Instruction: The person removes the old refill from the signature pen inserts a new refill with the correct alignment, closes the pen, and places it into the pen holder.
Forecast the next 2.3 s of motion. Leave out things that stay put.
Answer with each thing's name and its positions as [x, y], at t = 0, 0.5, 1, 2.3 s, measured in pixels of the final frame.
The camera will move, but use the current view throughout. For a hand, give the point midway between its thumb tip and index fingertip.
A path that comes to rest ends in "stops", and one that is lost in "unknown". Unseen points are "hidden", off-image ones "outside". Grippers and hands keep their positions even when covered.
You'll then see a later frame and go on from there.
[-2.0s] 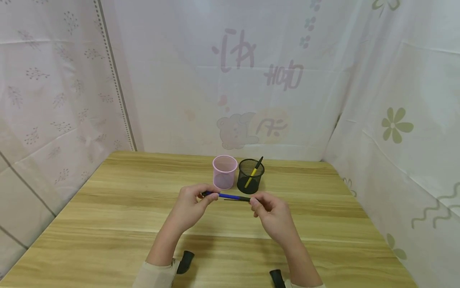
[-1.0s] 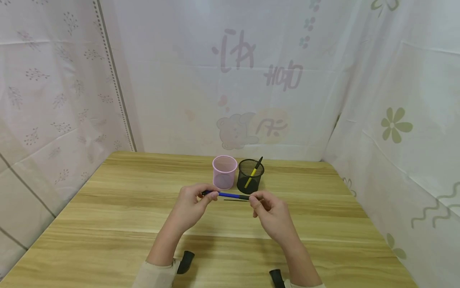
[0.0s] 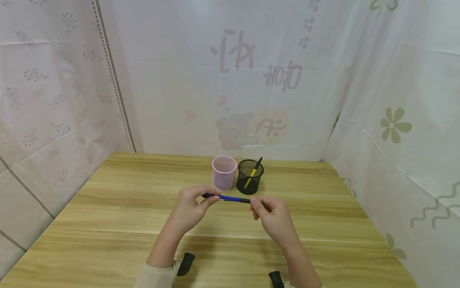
blue and black signature pen: [231, 198] [233, 197] [243, 185] [251, 177]
right hand: [259, 205] [259, 199] [272, 182] [269, 178]

